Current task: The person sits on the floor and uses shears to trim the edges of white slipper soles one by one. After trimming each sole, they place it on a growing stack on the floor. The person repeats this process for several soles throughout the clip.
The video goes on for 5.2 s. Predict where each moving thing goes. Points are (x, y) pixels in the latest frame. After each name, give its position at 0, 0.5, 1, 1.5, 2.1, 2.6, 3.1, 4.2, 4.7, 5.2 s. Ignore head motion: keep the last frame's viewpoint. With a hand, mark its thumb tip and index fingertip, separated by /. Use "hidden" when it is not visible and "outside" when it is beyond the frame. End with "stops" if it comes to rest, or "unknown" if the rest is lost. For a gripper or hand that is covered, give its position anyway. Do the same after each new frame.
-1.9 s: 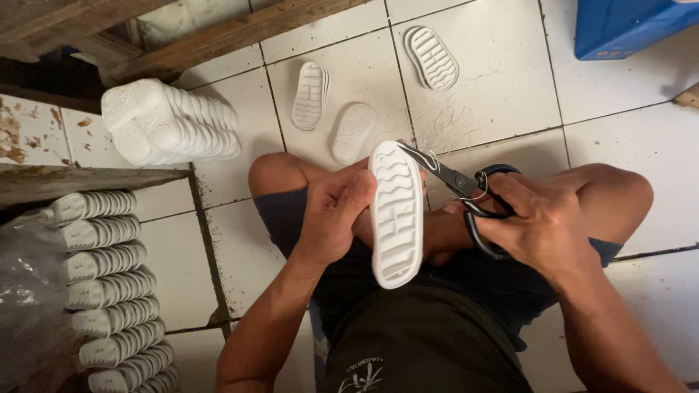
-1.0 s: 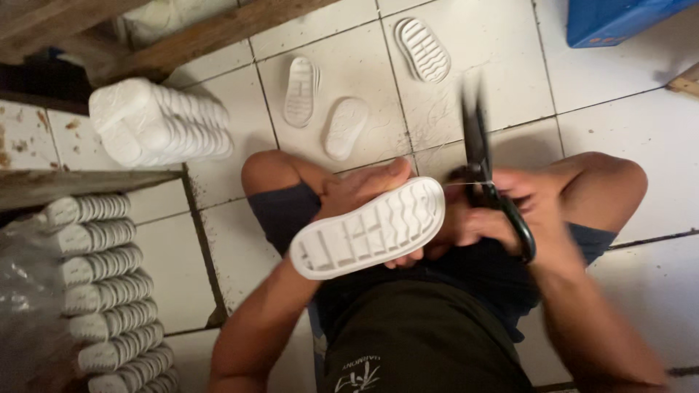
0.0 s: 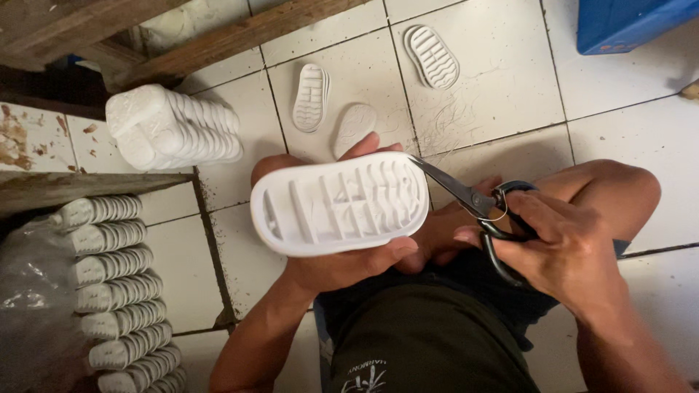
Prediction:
black shears: (479, 205) (473, 208) (482, 183) (477, 199) (462, 197) (476, 203) (492, 159) (447, 210) (469, 221) (469, 201)
white slipper sole: (340, 204) (375, 191) (391, 220) (397, 181) (421, 216) (369, 266) (394, 211) (382, 208) (386, 198) (414, 160)
left hand: (406, 244)/(369, 152) (404, 259)/(404, 177) (410, 297)/(442, 190) (352, 172)/(350, 109) (389, 201)/(382, 143) (371, 190)/(405, 206) (433, 239)/(434, 178) (403, 272)/(410, 193) (404, 222)/(415, 189) (419, 202)/(445, 183)
right hand: (475, 236)/(504, 209) (470, 242)/(497, 233) (453, 218)/(449, 213) (464, 242)/(471, 208) (472, 217)/(486, 195) (494, 220)/(505, 192) (462, 193)/(469, 203) (463, 235)/(475, 207) (452, 241)/(458, 236) (446, 224)/(443, 229)

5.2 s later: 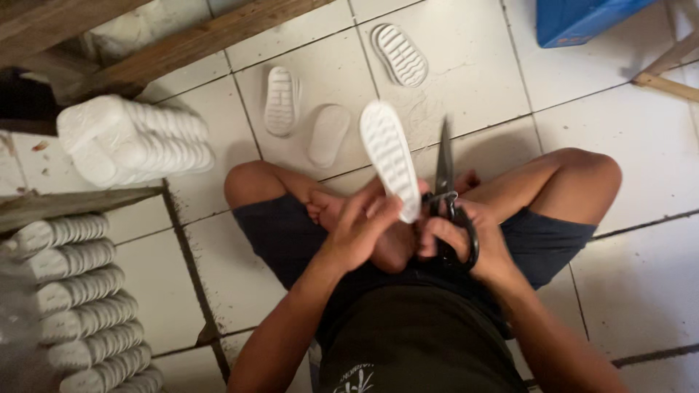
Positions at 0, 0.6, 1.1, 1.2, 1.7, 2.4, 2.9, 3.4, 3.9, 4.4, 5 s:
black shears: (447, 196) (450, 213) (458, 202) (455, 201) (455, 120) (439, 183) (413, 181) (440, 164) (419, 186) (433, 195) (431, 196)
white slipper sole: (390, 159) (386, 169) (374, 188) (392, 194) (397, 105) (386, 52) stops
white slipper sole: (280, 100) (280, 100) (280, 100) (280, 100) (280, 100) (279, 89) (338, 161) (393, 176) (357, 171) (336, 189) (340, 212)
left hand: (398, 201)/(422, 180) (352, 182)/(397, 188) (387, 196)/(395, 185) (389, 196)/(397, 186) (351, 163)/(357, 153) (305, 94)/(280, 78) (328, 144)/(329, 132) (364, 157)/(352, 113) (389, 184)/(345, 144) (359, 181)/(307, 123) (333, 173)/(317, 112)
right hand: (425, 221)/(424, 226) (440, 236)/(457, 210) (431, 236)/(431, 218) (423, 229)/(432, 225) (431, 128)/(430, 142) (420, 191)/(420, 194) (399, 193)/(402, 196) (425, 186)/(421, 189) (410, 223)/(435, 183) (425, 223)/(426, 214) (434, 224)/(448, 193)

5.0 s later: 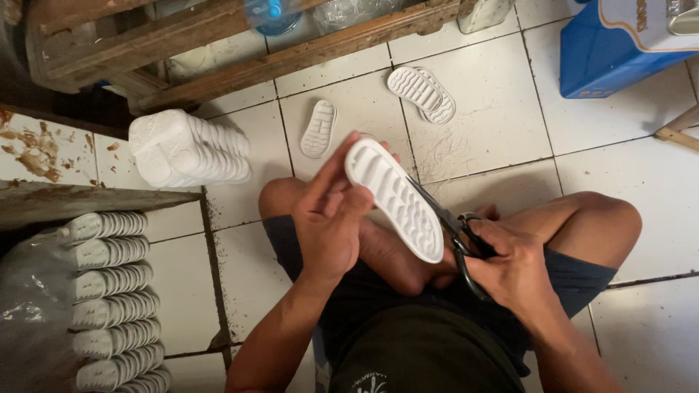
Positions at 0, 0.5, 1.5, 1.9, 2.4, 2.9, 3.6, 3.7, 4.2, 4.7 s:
black shears: (451, 225) (453, 215) (472, 224) (464, 200) (466, 220) (469, 223) (472, 231) (471, 233) (462, 226) (457, 221)
white slipper sole: (394, 200) (411, 227) (369, 259) (385, 235) (354, 167) (354, 210) (373, 181) (383, 188) (406, 217) (414, 257)
left hand: (366, 189)/(356, 135) (388, 210)/(379, 162) (381, 201)/(416, 228) (405, 217)/(442, 209) (380, 200)/(353, 141) (408, 243)/(368, 164) (405, 247)/(389, 164) (412, 254)/(399, 166) (419, 289)/(429, 198) (404, 324)/(441, 232)
right hand: (452, 251)/(468, 223) (458, 239)/(474, 214) (476, 251)/(500, 232) (441, 232)/(433, 233) (450, 255)/(462, 232) (465, 257)/(485, 223) (465, 264)/(491, 245) (466, 262)/(489, 244) (470, 249)/(485, 225) (473, 249)/(478, 222)

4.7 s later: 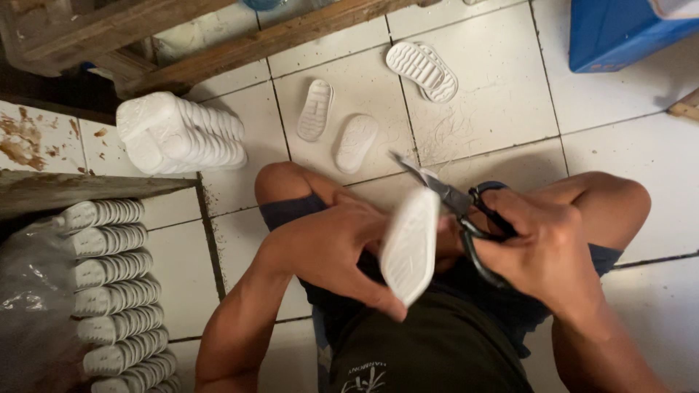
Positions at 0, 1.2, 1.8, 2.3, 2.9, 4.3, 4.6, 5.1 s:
black shears: (458, 205) (475, 201) (481, 208) (480, 209) (475, 213) (492, 177) (470, 196) (475, 226)
white slipper sole: (410, 247) (429, 216) (409, 247) (391, 254) (362, 243) (412, 229) (373, 195) (357, 224)
left hand: (402, 311)/(440, 217) (398, 219)/(398, 153) (384, 202)/(412, 169) (375, 193)/(411, 216) (410, 152)/(466, 219) (436, 229)/(443, 184) (409, 231)/(379, 154) (415, 262)/(359, 165)
right hand: (474, 234)/(480, 206) (487, 229)/(506, 195) (482, 242)/(491, 239) (481, 242)/(484, 236) (479, 242)/(496, 216) (463, 218)/(472, 219) (457, 234)/(447, 220) (462, 259)/(495, 229)

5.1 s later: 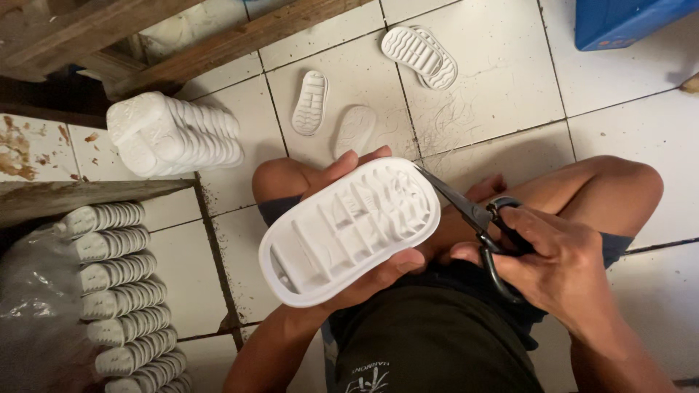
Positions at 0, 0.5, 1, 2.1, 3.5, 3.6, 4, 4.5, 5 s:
black shears: (478, 219) (482, 214) (482, 211) (496, 201) (452, 187) (457, 185) (461, 193) (456, 179) (463, 176)
white slipper sole: (349, 231) (346, 214) (363, 201) (432, 193) (402, 72) stops
white slipper sole: (309, 103) (309, 103) (309, 103) (309, 103) (358, 120) (365, 131) (389, 164) (404, 183) (402, 201)
left hand: (415, 262)/(353, 163) (409, 251)/(361, 159) (400, 256)/(376, 165) (420, 180)/(435, 176) (307, 105)/(315, 64) (313, 119)/(320, 66) (347, 158)/(356, 94) (366, 173)/(376, 120) (366, 173)/(391, 140)
right hand: (465, 253)/(498, 222) (472, 242)/(510, 225) (479, 241)/(512, 226) (460, 220)/(461, 218) (441, 211)/(450, 190) (448, 216)/(464, 185) (452, 223)/(480, 202) (464, 205)/(483, 189) (467, 204)/(475, 203)

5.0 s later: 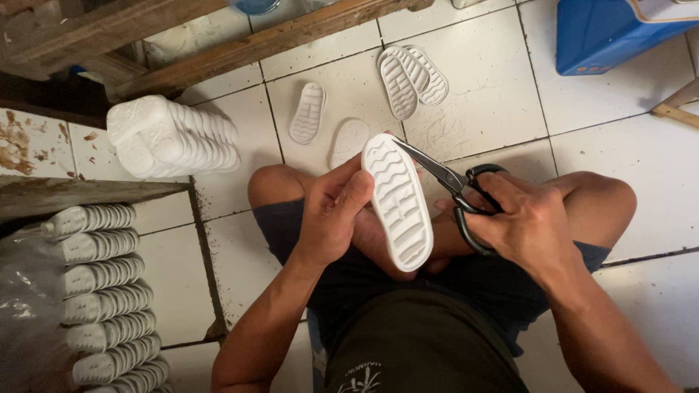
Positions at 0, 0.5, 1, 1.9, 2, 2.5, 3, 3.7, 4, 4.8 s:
black shears: (453, 184) (462, 184) (466, 188) (469, 197) (468, 197) (430, 216) (460, 196) (459, 203) (466, 220) (455, 213)
white slipper sole: (398, 202) (395, 213) (381, 223) (381, 212) (391, 205) (399, 194) (368, 223) (348, 193) (327, 199) (383, 193)
left hand: (363, 178)/(387, 147) (369, 176)/(408, 178) (367, 175)/(409, 197) (357, 156)/(408, 183) (369, 160)/(408, 164) (384, 189)/(382, 148) (381, 160)/(437, 200) (393, 227)/(372, 157) (380, 241)/(343, 161) (402, 260)/(403, 181)
right hand: (457, 212)/(464, 211) (454, 208)/(486, 192) (460, 209)/(491, 185) (458, 224)/(481, 197) (454, 226)/(469, 205) (421, 231)/(433, 222) (448, 220)/(434, 230) (450, 232)/(445, 226) (458, 257)/(482, 217) (464, 235)/(480, 207)

